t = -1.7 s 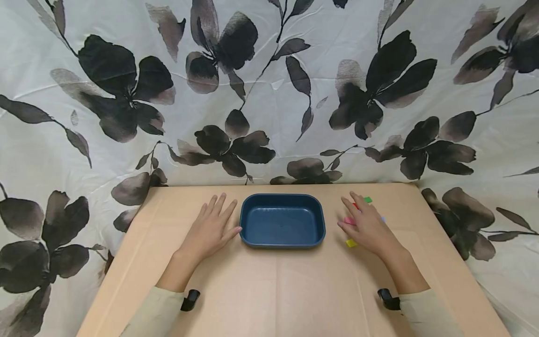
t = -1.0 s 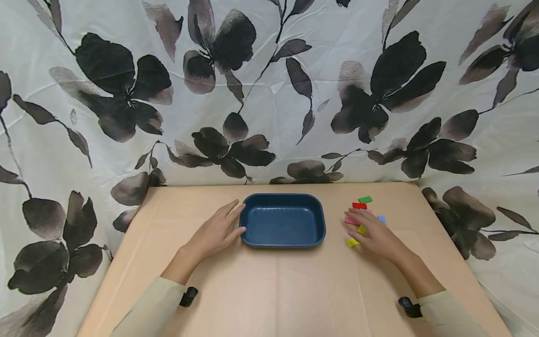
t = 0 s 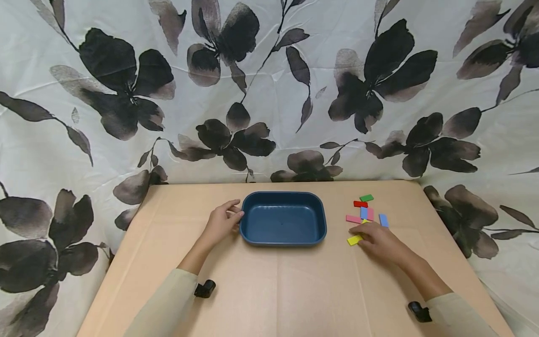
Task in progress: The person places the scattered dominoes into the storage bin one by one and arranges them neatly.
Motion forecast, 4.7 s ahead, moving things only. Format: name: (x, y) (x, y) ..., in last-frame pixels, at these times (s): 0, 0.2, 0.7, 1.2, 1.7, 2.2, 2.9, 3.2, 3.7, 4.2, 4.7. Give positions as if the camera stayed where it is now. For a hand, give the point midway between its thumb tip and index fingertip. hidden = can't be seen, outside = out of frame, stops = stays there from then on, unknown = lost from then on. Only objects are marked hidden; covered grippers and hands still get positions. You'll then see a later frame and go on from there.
yellow domino: (355, 240) (354, 245) (352, 248) (350, 245) (350, 245) (344, 239) (338, 218) (322, 210) (297, 212) (277, 214) (265, 218)
right hand: (354, 239) (354, 244) (349, 249) (347, 248) (349, 249) (343, 242) (336, 221) (321, 213) (295, 215) (276, 216) (263, 220)

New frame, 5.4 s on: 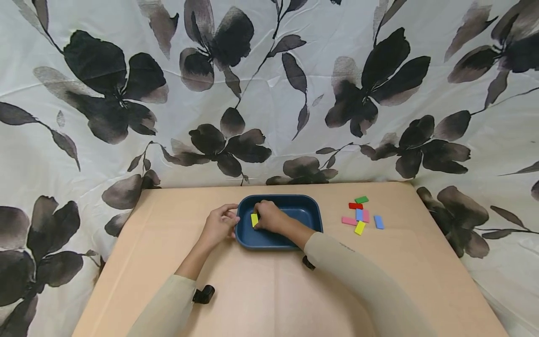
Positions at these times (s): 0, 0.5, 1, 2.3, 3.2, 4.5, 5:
right hand: (251, 222) (250, 222) (249, 222) (252, 221) (299, 205) (361, 232) (361, 238)

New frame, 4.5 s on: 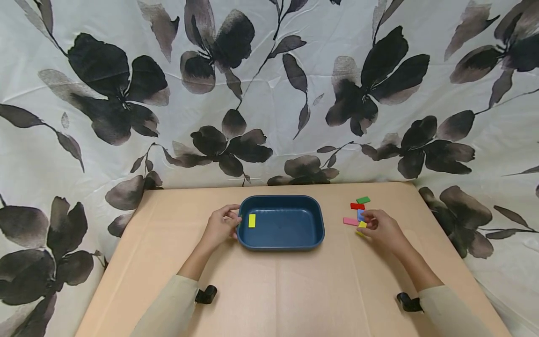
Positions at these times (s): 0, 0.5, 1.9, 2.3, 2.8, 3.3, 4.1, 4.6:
yellow domino: (361, 227) (361, 227) (359, 221) (353, 217) (342, 210) (319, 199) (287, 207) (277, 209)
right hand: (360, 224) (360, 230) (358, 224) (354, 219) (341, 212) (318, 201) (284, 209) (273, 211)

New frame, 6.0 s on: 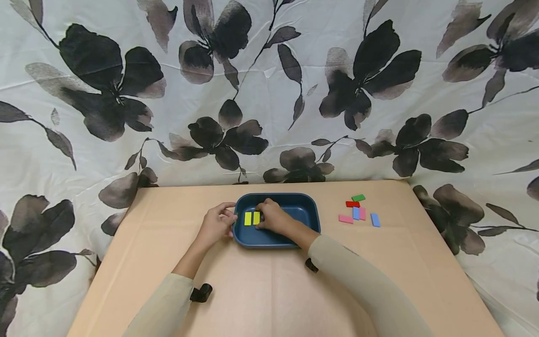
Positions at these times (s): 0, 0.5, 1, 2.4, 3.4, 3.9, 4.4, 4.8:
yellow domino: (256, 218) (255, 219) (254, 216) (257, 206) (255, 212) stops
left hand: (234, 212) (235, 212) (235, 209) (238, 200) (238, 201) (235, 206) stops
right hand: (253, 220) (254, 221) (253, 219) (254, 208) (267, 198) (303, 194) (335, 205) (341, 215)

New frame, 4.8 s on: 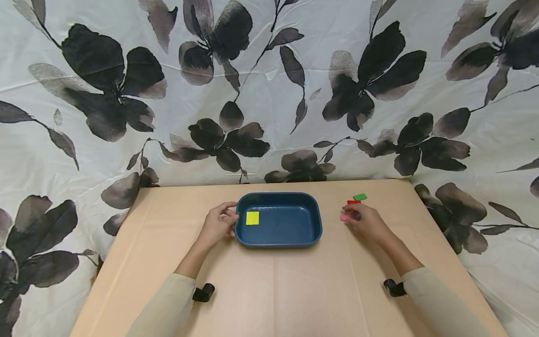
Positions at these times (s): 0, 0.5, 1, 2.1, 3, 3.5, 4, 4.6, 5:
pink domino: (345, 218) (348, 216) (345, 213) (344, 217) (331, 206) (317, 200) (297, 201) (280, 207) (275, 211)
right hand: (344, 216) (343, 217) (338, 216) (339, 220) (329, 209) (313, 202) (293, 203) (276, 211) (270, 215)

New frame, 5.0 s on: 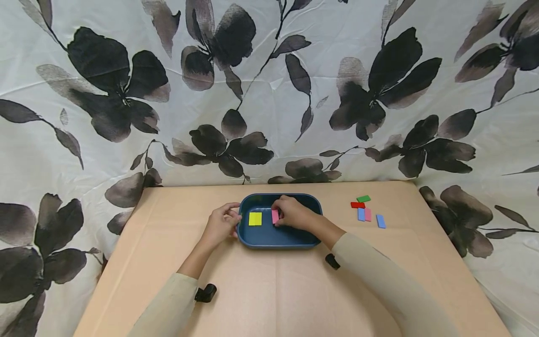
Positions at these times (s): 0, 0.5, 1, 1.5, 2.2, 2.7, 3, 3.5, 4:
pink domino: (275, 216) (271, 217) (267, 218) (264, 223) (262, 223) (262, 223) stops
right hand: (271, 220) (268, 221) (263, 221) (262, 226) (261, 225) (260, 224) (261, 224) (261, 222) (276, 205)

